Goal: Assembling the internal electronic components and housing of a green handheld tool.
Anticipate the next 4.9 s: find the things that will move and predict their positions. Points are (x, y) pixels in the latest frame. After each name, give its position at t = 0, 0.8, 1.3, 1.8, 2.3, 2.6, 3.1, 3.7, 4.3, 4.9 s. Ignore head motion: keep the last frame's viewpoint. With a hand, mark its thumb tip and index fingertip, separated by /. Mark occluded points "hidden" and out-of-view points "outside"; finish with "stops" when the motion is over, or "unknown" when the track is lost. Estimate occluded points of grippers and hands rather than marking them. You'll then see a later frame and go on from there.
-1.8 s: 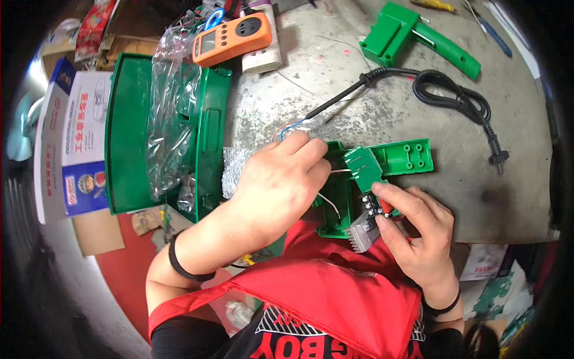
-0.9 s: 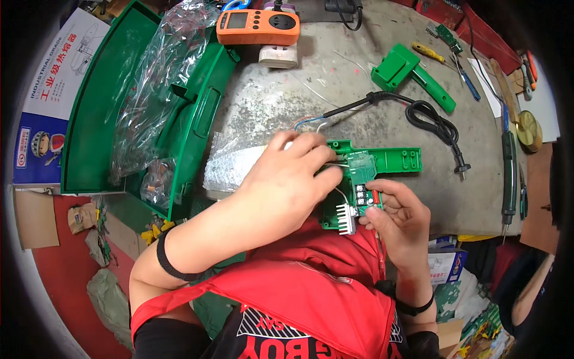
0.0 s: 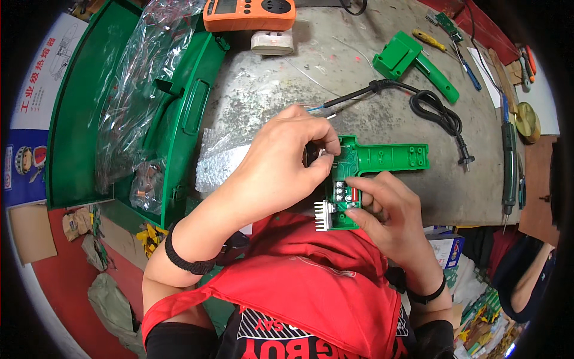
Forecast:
green circuit board with heat sink: (344, 184) (344, 181) (343, 180) (338, 184) (339, 184) (340, 195) stops
dark green electric screwdriver: (509, 166) (509, 166) (509, 166) (509, 166) (509, 166) (510, 156) (517, 158) (504, 207) (492, 197) (484, 198)
left hand: (322, 160)/(328, 150) (323, 177)/(329, 151) (302, 232)/(316, 201) (304, 237)/(314, 206) (310, 236)/(318, 199) (283, 86)/(282, 79) (302, 67)/(295, 61) (338, 173)/(353, 159) (333, 193)/(355, 165) (337, 190)/(356, 164)
right hand: (349, 215)/(350, 181) (349, 216)/(355, 185) (346, 216)/(352, 189) (348, 217)/(352, 191) (365, 219)/(367, 193) (517, 164)/(527, 155) (511, 157)/(515, 148) unknown

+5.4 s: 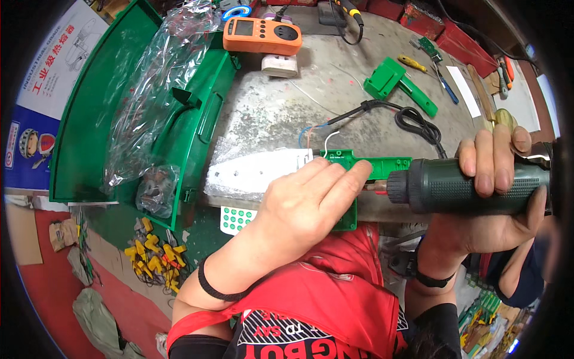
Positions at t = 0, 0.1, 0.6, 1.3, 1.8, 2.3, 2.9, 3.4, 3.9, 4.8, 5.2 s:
green circuit board with heat sink: (342, 193) (342, 193) (342, 193) (342, 193) (342, 193) (342, 193) (342, 193) (342, 193) (346, 176) hidden hidden
green tool housing with heating plate: (345, 161) (345, 161) (345, 161) (350, 171) (349, 172) (352, 169) (350, 183) (341, 171) (350, 171) (349, 159) (352, 158)
dark green electric screwdriver: (457, 186) (457, 187) (441, 201) (402, 172) (380, 153) (409, 136) (367, 147) (500, 149) (488, 159) (488, 175) (488, 175)
left hand: (344, 193)/(368, 165) (343, 192)/(366, 164) (313, 170)/(348, 127) (322, 179)/(356, 137) (334, 181)/(352, 146) (337, 181)/(344, 160) (338, 186)/(346, 167) (313, 171)/(323, 156) (339, 193)/(341, 187) (306, 174)/(300, 169) (312, 170)/(305, 167)
right hand: (541, 197)/(518, 135) (539, 197)/(516, 139) (512, 218)/(481, 135) (447, 187)/(413, 129) (435, 172)/(402, 123) (519, 151)/(402, 73) (432, 153)/(382, 131) (493, 145)/(497, 139) (485, 164)/(492, 154) (370, 183)/(382, 162) (361, 177)/(376, 157)

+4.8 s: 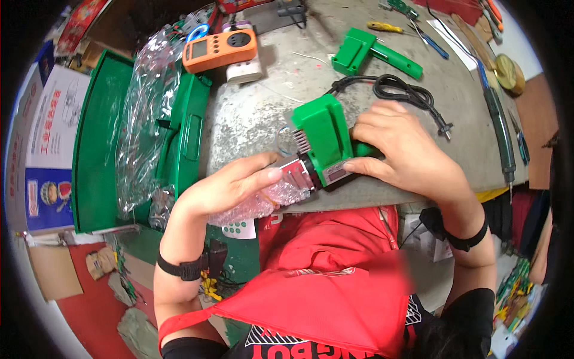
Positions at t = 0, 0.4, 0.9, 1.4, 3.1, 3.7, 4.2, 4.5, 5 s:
green tool housing with heating plate: (323, 148) (329, 145) (330, 145) (311, 160) (315, 167) (315, 166) (312, 164) (314, 165) (308, 167)
black power cord: (393, 88) (393, 88) (393, 88) (393, 88) (393, 88) (393, 88) (393, 88) (399, 90) (413, 105)
left hand: (280, 173)/(283, 167) (287, 168)/(289, 164) (287, 169)/(285, 164) (280, 192)/(272, 160) (288, 215)/(297, 199) (287, 211)/(298, 198) (288, 214)/(301, 199) (270, 205)/(286, 188) (265, 175)/(269, 165)
right hand: (352, 168)/(362, 142) (344, 162)/(358, 138) (335, 165)/(347, 131) (354, 171)/(334, 153) (363, 167)/(375, 172) (372, 164)/(383, 170) (363, 161)/(372, 159) (305, 129)/(296, 119) (374, 176)/(374, 173)

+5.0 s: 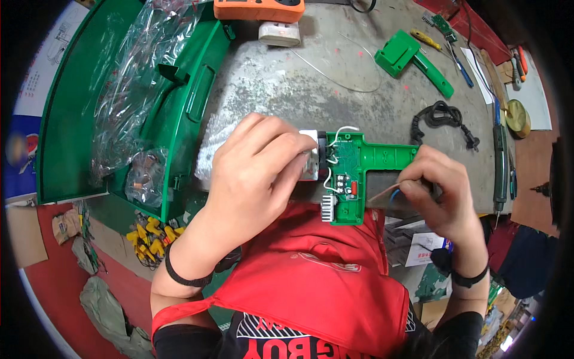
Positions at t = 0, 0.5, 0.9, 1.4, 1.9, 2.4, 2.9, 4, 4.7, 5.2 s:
green tool housing with heating plate: (345, 157) (359, 163) (359, 163) (345, 168) (348, 157) (357, 155) (361, 154) (372, 156) (376, 158) (377, 156)
black power cord: (432, 119) (442, 135) (447, 144) (452, 146) (451, 140) (452, 140) (453, 141) (450, 138) (451, 129) (450, 119)
dark green electric screwdriver: (500, 164) (500, 164) (500, 164) (500, 164) (500, 164) (500, 164) (500, 164) (514, 153) (463, 207) (433, 208)
left hand: (292, 156)/(305, 145) (350, 201)/(356, 189) (350, 209)/(358, 202) (295, 192)/(306, 147) (297, 184)/(310, 136) (328, 161)/(340, 152) (344, 168)/(348, 160) (356, 169)/(356, 161) (363, 166)/(359, 160) (361, 160)/(358, 160)
right hand: (407, 181)/(410, 179) (394, 195)/(398, 191) (396, 218)/(402, 210) (382, 196)/(384, 193) (380, 182)/(384, 183) (380, 176)/(384, 175) (373, 173)/(379, 169) (507, 163)/(509, 156) (481, 293)/(475, 142) (451, 293)/(444, 158)

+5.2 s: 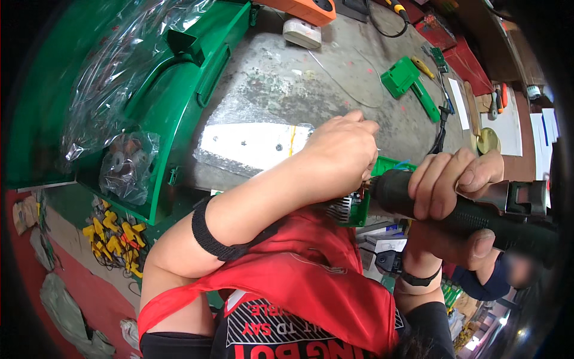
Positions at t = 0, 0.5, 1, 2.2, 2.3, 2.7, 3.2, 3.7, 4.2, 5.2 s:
green tool housing with heating plate: (378, 167) (375, 169) (375, 168) (376, 179) (376, 179) (364, 165) (362, 164) (360, 164) (362, 163) (367, 174)
black power cord: (439, 142) (438, 154) (439, 150) (459, 164) (457, 164) (447, 160) (450, 157) (446, 160) (447, 161) (452, 162)
dark green electric screwdriver: (462, 214) (463, 224) (465, 227) (473, 180) stops
left hand: (361, 169)/(358, 169) (359, 174)/(358, 168) (360, 174)/(356, 170) (384, 159)/(379, 157) (380, 161)/(374, 158) (328, 133)/(328, 126) (331, 135)/(337, 126) (325, 139)/(333, 132) (320, 138)/(328, 131) (362, 140)/(373, 130)
right hand: (487, 265)/(470, 178) (495, 282)/(484, 187) (491, 245)/(466, 179) (381, 174)/(386, 162) (387, 175)/(389, 169) (382, 190)/(386, 183) (382, 184)/(386, 182) (369, 185)/(378, 185) (369, 189)/(378, 191) (362, 198)/(367, 190)

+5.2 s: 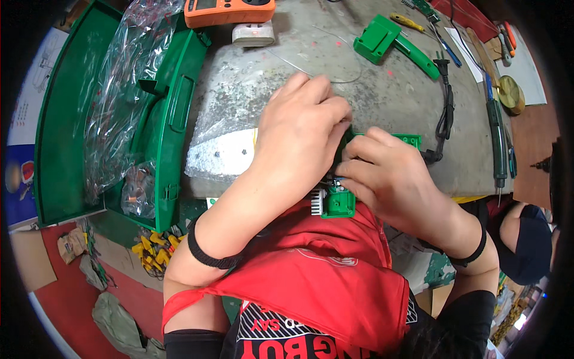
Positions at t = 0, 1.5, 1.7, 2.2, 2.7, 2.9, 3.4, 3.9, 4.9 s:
green tool housing with heating plate: (343, 148) (343, 148) (343, 148) (321, 153) (333, 164) (333, 164) (333, 164) (333, 164) (317, 154)
black power cord: (445, 124) (432, 121) stops
left hand: (334, 123)/(341, 109) (322, 169)/(319, 161) (310, 161)/(312, 145) (299, 170)/(303, 161) (333, 168)/(330, 160) (329, 164)/(329, 157) (325, 163)/(326, 157) (315, 160)/(316, 153) (290, 172)/(286, 125)
right hand: (351, 185)/(351, 175) (341, 151)/(332, 146) (351, 155)/(344, 149) (354, 160)/(352, 152) (350, 153)/(345, 140) (353, 156)/(349, 145) (349, 154)/(345, 147) (342, 159)/(336, 151) (350, 168)/(353, 165)

